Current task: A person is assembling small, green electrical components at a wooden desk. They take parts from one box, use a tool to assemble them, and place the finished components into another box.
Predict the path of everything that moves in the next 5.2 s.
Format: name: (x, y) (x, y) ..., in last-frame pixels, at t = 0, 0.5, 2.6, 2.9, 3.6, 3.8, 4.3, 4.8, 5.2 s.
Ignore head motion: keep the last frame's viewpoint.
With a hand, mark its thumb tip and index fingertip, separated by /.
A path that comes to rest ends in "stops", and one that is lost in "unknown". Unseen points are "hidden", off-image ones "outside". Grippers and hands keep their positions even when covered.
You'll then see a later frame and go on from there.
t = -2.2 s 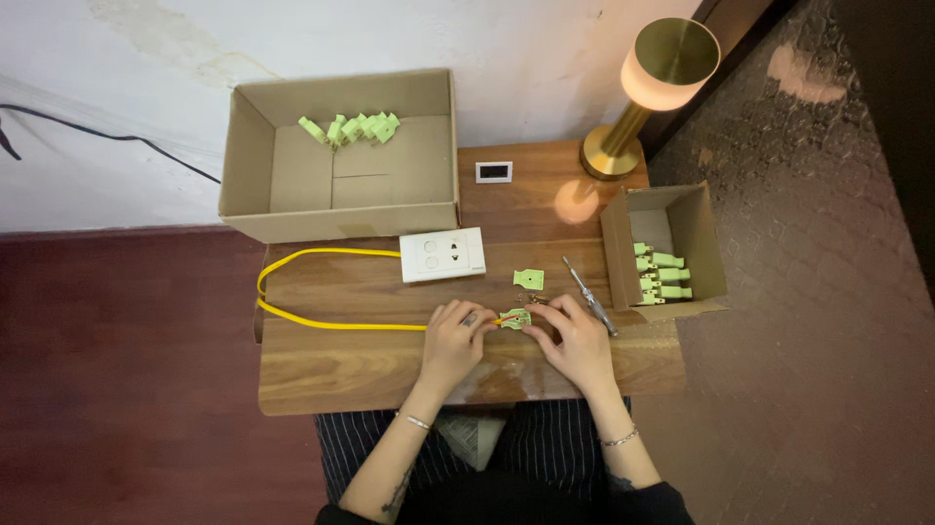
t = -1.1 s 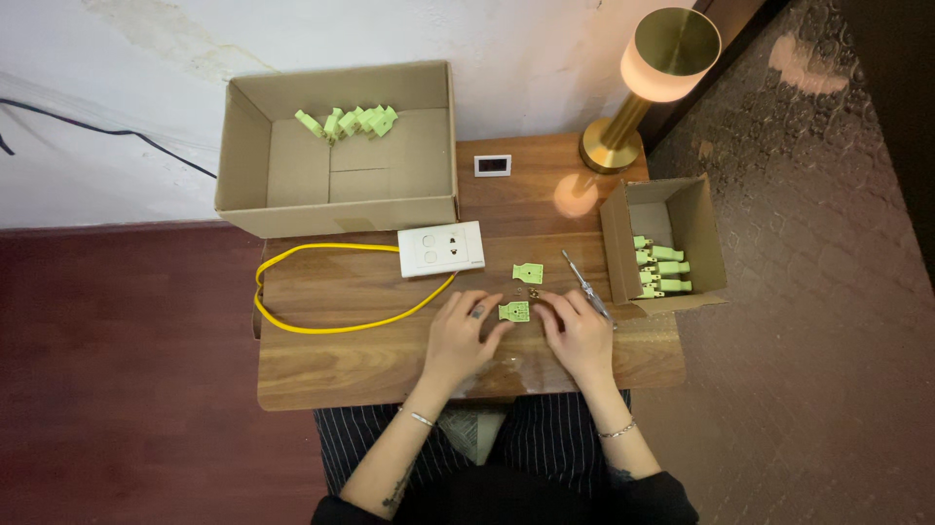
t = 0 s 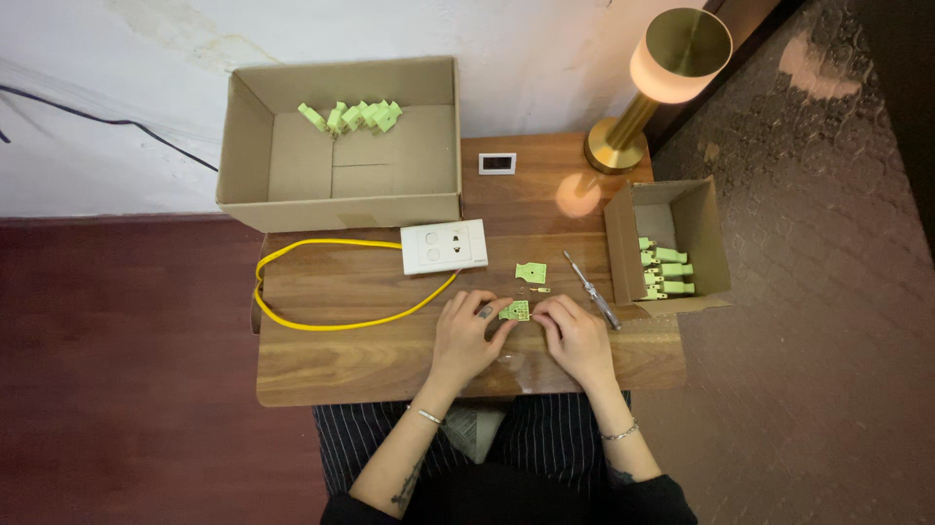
brass plug prong: (541, 290) (541, 290) (538, 296) (543, 295) (530, 309) (530, 308) (527, 309) (534, 309) (534, 308)
right hand: (533, 318)/(535, 320) (534, 317)/(535, 318) (548, 302)/(547, 302) (556, 298)/(554, 298) (538, 310)/(534, 308) (538, 310)/(535, 309) (536, 316)/(531, 315) (550, 298)/(537, 290) (531, 289)/(530, 271)

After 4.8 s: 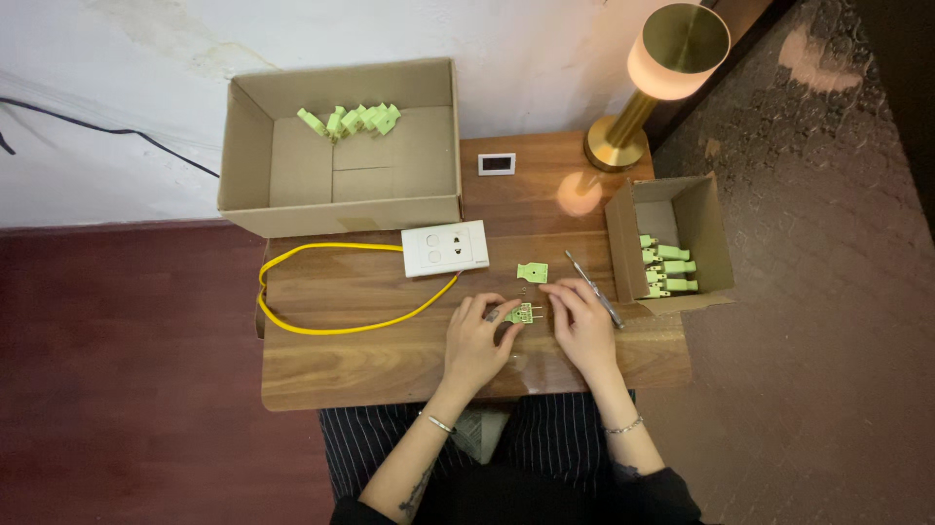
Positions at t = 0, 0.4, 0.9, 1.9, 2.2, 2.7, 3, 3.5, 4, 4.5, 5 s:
green plug cover half: (533, 273) (529, 273) (537, 269) (540, 293) (526, 308) (519, 311) stops
left hand: (521, 326)/(518, 304) (522, 326)/(518, 304) (522, 324)/(518, 304) (505, 327)/(514, 295) stops
right hand: (552, 297)/(539, 289) (533, 288)/(532, 270) (541, 274)/(540, 259) (541, 307)/(545, 284) (529, 324)/(526, 299) stops

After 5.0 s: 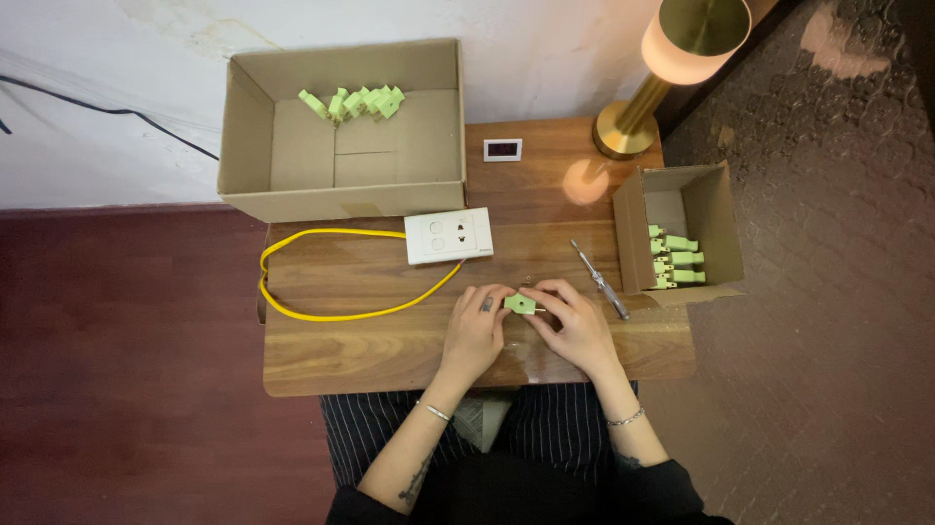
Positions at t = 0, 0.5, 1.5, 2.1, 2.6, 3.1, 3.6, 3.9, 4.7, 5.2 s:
left hand: (505, 311)/(513, 294) (511, 310)/(512, 301) (512, 301)/(521, 287) (501, 301)/(510, 290) (508, 289)/(505, 286) (508, 295)/(504, 291) (521, 310)/(518, 303) (520, 315)/(519, 301) stops

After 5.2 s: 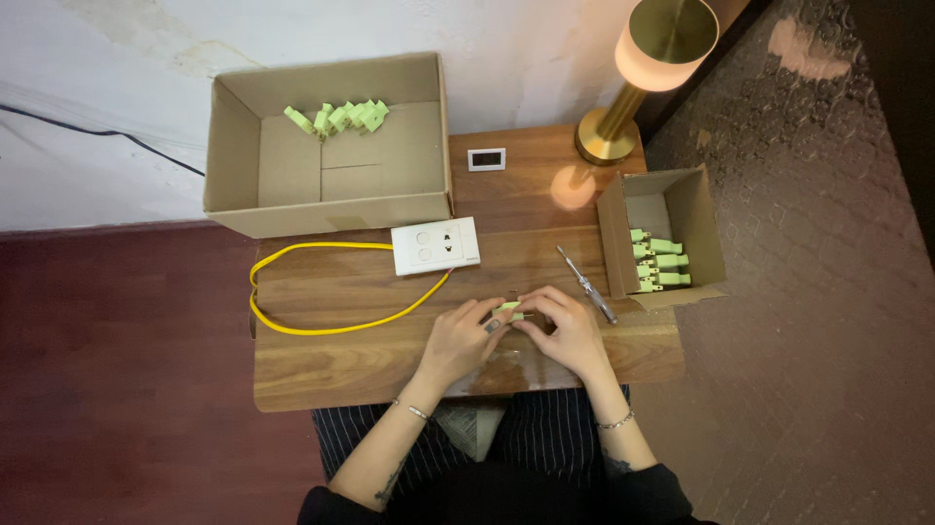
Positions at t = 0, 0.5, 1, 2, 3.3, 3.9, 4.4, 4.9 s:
green plug base half: (510, 309) (510, 312) (488, 297) (502, 294) (497, 291) (506, 296) stops
green plug cover half: (513, 315) (510, 315) (489, 297) (502, 294) (497, 291) (506, 298) stops
small metal screw: hidden hidden (516, 292) (506, 300) (497, 294) (504, 298) stops
left hand: (505, 325)/(510, 314) (507, 327)/(510, 308) (488, 306)/(491, 294) (503, 303)/(504, 293) (497, 300)/(498, 290) (508, 309)/(510, 298) stops
right hand: (514, 323)/(517, 312) (516, 314)/(513, 306) (521, 294)/(517, 289) (517, 307)/(510, 301) (517, 321)/(516, 311) (510, 312)/(506, 306) (546, 307)/(539, 298) (579, 322)/(589, 310)

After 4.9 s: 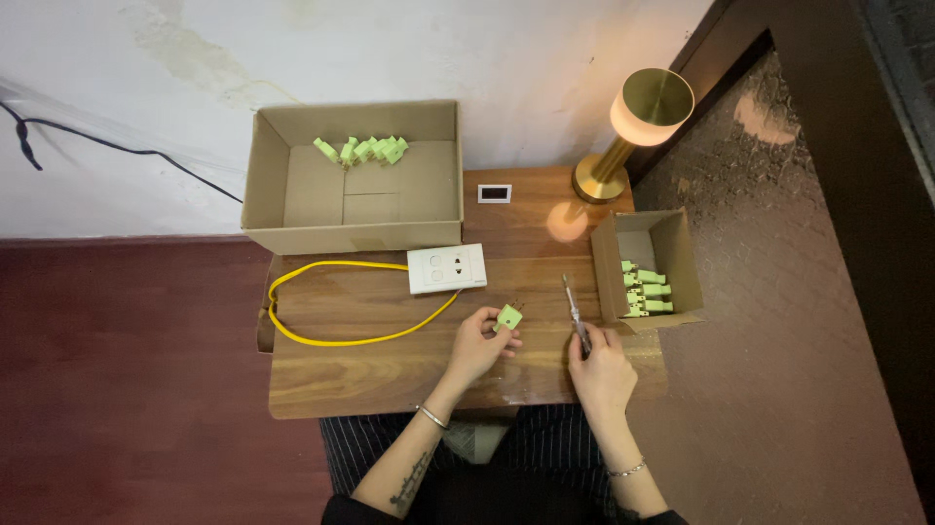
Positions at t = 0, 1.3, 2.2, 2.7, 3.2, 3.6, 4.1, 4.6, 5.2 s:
clear-handled screwdriver: (576, 315) (552, 337) (551, 336) (555, 331) stops
right hand: (575, 340)/(584, 330) (560, 353)/(554, 334) (551, 345)/(551, 334) (548, 340)/(556, 322) (548, 343)/(561, 342) (551, 349)/(554, 343) (552, 344)/(558, 334) stops

